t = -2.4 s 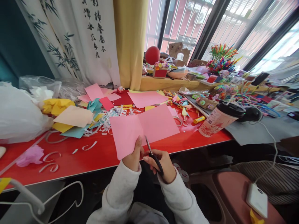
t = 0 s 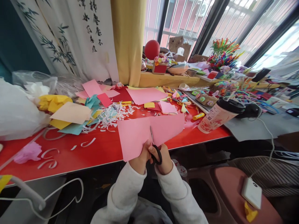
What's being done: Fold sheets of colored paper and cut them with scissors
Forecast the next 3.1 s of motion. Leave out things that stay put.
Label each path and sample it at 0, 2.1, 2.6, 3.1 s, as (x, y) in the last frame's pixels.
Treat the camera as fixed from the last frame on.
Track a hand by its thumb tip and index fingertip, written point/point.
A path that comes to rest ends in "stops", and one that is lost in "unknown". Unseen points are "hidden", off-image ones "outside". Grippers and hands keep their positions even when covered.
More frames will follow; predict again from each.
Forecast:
black-handled scissors: (154, 147) (156, 142) (156, 149) (161, 133)
small pink paper: (149, 132) (150, 135) (139, 134) (137, 120)
left hand: (150, 140)/(149, 158) (149, 148)/(151, 158) (139, 145)/(139, 140) (138, 129)/(131, 115)
right hand: (146, 147)/(150, 160) (148, 139)/(153, 149) (146, 150)/(150, 156) (161, 142)/(163, 128)

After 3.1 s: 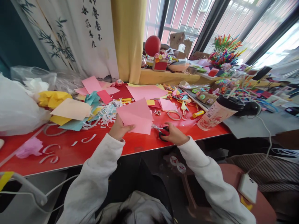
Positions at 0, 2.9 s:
small pink paper: (137, 116) (176, 98)
left hand: (138, 125)/(131, 111) (172, 97)/(171, 95)
right hand: (161, 138)/(163, 125) (175, 100)/(182, 95)

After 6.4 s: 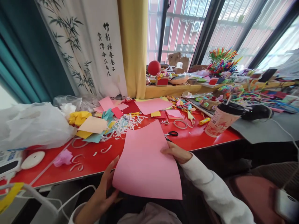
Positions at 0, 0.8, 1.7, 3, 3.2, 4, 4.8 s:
large pink paper sheet: (147, 162) (141, 150) (147, 160) (149, 149) (147, 153) (142, 156) (144, 153)
left hand: (117, 184)/(113, 162) (123, 157)/(120, 156) (123, 168)/(131, 167) (126, 149)/(124, 143) (124, 164)/(120, 157) (111, 177)/(111, 168) (134, 169)/(130, 158)
right hand: (161, 152)/(155, 143) (165, 161)/(176, 146) (173, 166)/(168, 165) (164, 165)/(157, 158) (162, 169)/(154, 162) (158, 168)/(151, 163) (153, 165)/(150, 158)

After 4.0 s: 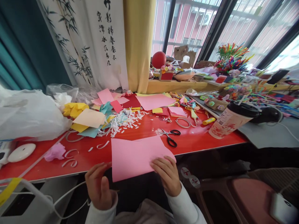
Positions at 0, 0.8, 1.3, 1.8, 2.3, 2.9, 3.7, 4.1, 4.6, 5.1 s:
large pink paper sheet: (140, 157) (143, 152) (132, 149) (148, 161) (144, 156) (141, 151) (143, 139) (142, 137) (139, 133) (139, 132)
left hand: (105, 179)/(105, 168) (131, 169)/(127, 158) (116, 168)/(91, 153) (124, 180)/(98, 155) unknown
right hand: (158, 171)/(151, 165) (153, 167)/(150, 159) (161, 165)/(179, 146) (177, 166)/(181, 162) (182, 165)/(187, 154) (179, 175)/(174, 168) (168, 163)/(169, 153) (169, 161)/(162, 153) (165, 161)/(162, 151) (169, 161)/(164, 153)

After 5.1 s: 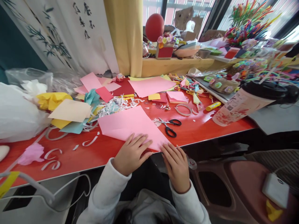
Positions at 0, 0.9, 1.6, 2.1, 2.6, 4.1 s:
large pink paper sheet: (130, 125) (131, 126) (131, 126) (132, 128) (132, 128) (130, 131)
left hand: (151, 153)/(154, 141) (154, 154)/(154, 142) (154, 155)/(156, 143) (159, 159)/(158, 143) (157, 162)/(157, 147) (118, 155)/(120, 142)
right hand: (165, 156)/(160, 147) (164, 158)/(158, 147) (163, 158)/(158, 147) (163, 163)/(158, 147) (162, 163)/(157, 149) (160, 159)/(153, 149)

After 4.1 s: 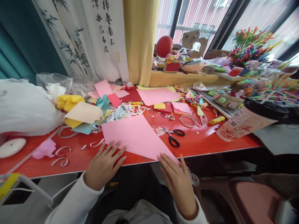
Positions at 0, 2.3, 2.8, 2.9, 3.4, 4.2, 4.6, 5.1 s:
black-handled scissors: (172, 135) (172, 135) (172, 135) (172, 135) (172, 135) (171, 135) (173, 140) (185, 157)
large pink paper sheet: (136, 137) (142, 166) (137, 154) (136, 158) (129, 158) (129, 160) (127, 159) (128, 145)
left hand: (122, 159)/(126, 146) (118, 158)/(122, 149) (115, 190)/(117, 182) (110, 189)/(113, 182) (131, 187)/(137, 181) (141, 172)/(144, 178) (142, 172)/(145, 177) (143, 163)/(146, 167)
right hand: (163, 167)/(157, 156) (162, 169)/(156, 178) (144, 167)/(140, 175) (147, 164)/(142, 179) (140, 180)/(139, 194) (171, 136)/(177, 130) (175, 147)/(178, 139) (185, 166)/(182, 145)

